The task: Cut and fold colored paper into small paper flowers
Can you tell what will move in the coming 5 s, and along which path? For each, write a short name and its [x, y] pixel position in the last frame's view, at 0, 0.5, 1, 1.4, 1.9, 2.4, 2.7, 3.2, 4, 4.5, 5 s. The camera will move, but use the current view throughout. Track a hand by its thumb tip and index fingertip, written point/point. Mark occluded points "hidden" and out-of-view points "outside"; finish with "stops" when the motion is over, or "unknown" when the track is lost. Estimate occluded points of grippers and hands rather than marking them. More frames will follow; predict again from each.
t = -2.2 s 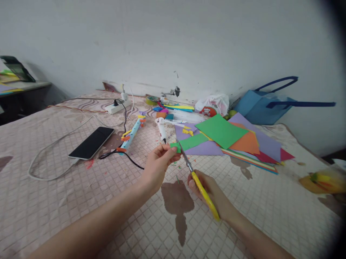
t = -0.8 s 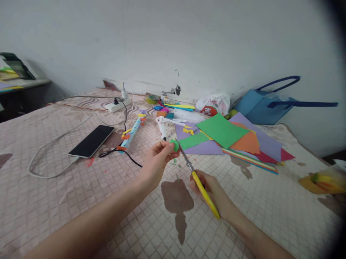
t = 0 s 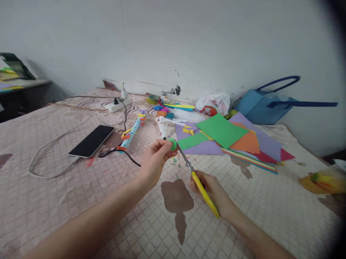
scissors with yellow and red handles: [193, 173] [204, 163] [210, 164] [200, 170] [198, 172] [199, 172] [199, 172] [200, 172] [211, 161] [196, 171] [195, 171]
small green paper piece: [173, 145] [186, 161] [190, 166] [180, 149] [178, 149] [179, 150] [179, 150] [178, 150] [191, 166] [179, 147] [177, 147]
left hand: [174, 142]/[172, 147] [186, 159]/[184, 165] [192, 164]/[188, 169] [181, 149]/[177, 154] [180, 148]/[176, 152] [180, 149]/[175, 152] [180, 149]/[175, 152] [181, 149]/[174, 151] [194, 166]/[187, 170] [181, 149]/[175, 153] [180, 148]/[174, 152]
right hand: [187, 182]/[195, 188] [188, 176]/[189, 174] [193, 173]/[195, 178] [198, 177]/[194, 187] [193, 181]/[201, 190] [192, 183]/[202, 188] [193, 182]/[202, 188] [198, 177]/[204, 187] [193, 170]/[196, 175] [189, 177]/[195, 187] [188, 178]/[193, 186]

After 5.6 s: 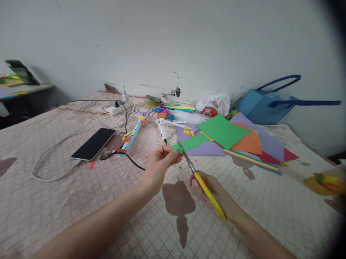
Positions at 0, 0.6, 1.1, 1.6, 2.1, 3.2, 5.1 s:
scissors with yellow and red handles: [195, 173] [195, 173] [224, 165] [227, 162] [223, 162] [222, 158] [222, 158]
small green paper piece: [177, 149] [177, 149] [184, 147] stops
crimson paper sheet: [286, 155] [286, 155] [286, 155] [286, 155] [286, 155] [280, 154] [285, 147]
left hand: [179, 150]/[175, 154] [178, 149]/[175, 153] [183, 150]/[182, 153] [181, 143]/[180, 146] [180, 157]/[177, 165] [184, 166]/[185, 167] [187, 170]/[187, 173]
right hand: [189, 180]/[194, 188] [188, 179]/[197, 188] [219, 169]/[226, 173] [222, 168]/[228, 168] [225, 167]/[228, 161] [263, 151]/[263, 150] [317, 131]/[314, 142]

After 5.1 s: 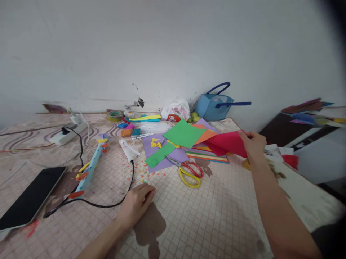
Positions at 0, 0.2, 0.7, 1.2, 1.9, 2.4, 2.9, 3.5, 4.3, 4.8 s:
crimson paper sheet: [227, 143] [219, 147] [195, 189] [182, 208] [185, 211] [207, 152] [207, 136] [206, 132] stops
left hand: [154, 192]/[156, 194] [155, 192]/[156, 195] [166, 212]/[173, 204] [150, 246]/[157, 244] outside [178, 218]/[188, 207] [170, 203]/[177, 194] [172, 210]/[181, 202] [173, 213]/[181, 206] [174, 213]/[181, 206]
right hand: [239, 131]/[240, 137] [223, 142]/[225, 146] [169, 211]/[174, 219] [195, 174]/[194, 170] [201, 170]/[198, 162] [216, 134]/[215, 133] [218, 116]/[219, 114] [217, 156]/[213, 151] [212, 154]/[207, 153] [211, 152]/[207, 151]

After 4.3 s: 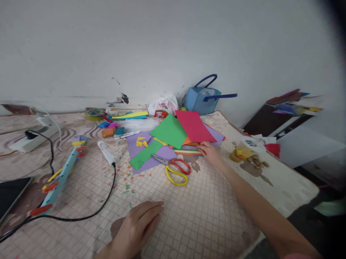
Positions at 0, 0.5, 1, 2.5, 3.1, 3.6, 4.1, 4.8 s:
left hand: [156, 217]/[164, 209] [157, 218]/[165, 210] [156, 218]/[165, 211] [156, 218]/[165, 214] [183, 145]/[188, 141] [182, 143]/[186, 143] [189, 148]/[194, 140] [186, 148]/[195, 141]
right hand: [200, 149]/[196, 149] [199, 148]/[195, 147] [196, 145]/[197, 148] [200, 145]/[200, 147] [201, 147]/[201, 149] [193, 147]/[193, 150] [192, 149]/[192, 151] [190, 149]/[190, 151]

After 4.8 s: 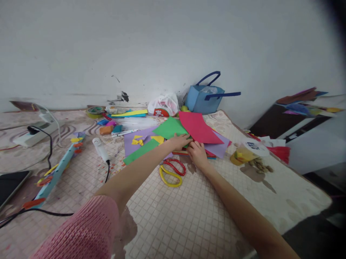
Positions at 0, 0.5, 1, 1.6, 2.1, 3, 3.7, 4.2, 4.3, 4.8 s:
red paper sheet: [185, 150] [185, 151] [194, 189] [172, 251] [167, 250] [150, 174] [148, 176] [142, 195] [141, 201] [144, 193]
left hand: [184, 148]/[193, 142] [181, 142]/[193, 139] [174, 157]/[181, 145] [143, 237]/[156, 227] outside/[136, 255] [113, 191]/[114, 193] [125, 219]/[123, 208] [115, 238]/[124, 232] [108, 245]/[116, 240] [108, 226]/[101, 234]
right hand: [187, 149]/[188, 152] [200, 150]/[196, 151] [199, 213]/[190, 212] [177, 227]/[172, 212] [175, 199]/[179, 189] [170, 151]/[173, 151] [188, 197]/[172, 190] [180, 227]/[170, 226] [177, 240]/[168, 237] [171, 217]/[171, 212]

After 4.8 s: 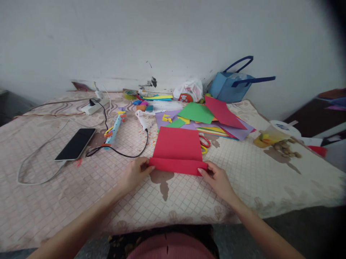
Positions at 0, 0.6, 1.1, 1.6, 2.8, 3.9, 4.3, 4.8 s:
left hand: [153, 166]/[149, 170] [153, 164]/[153, 157] stops
right hand: [200, 169]/[199, 168] [199, 168]/[203, 155] [198, 168]/[201, 157] [199, 168]/[202, 157] [199, 169]/[201, 158] [200, 168]/[201, 156] stops

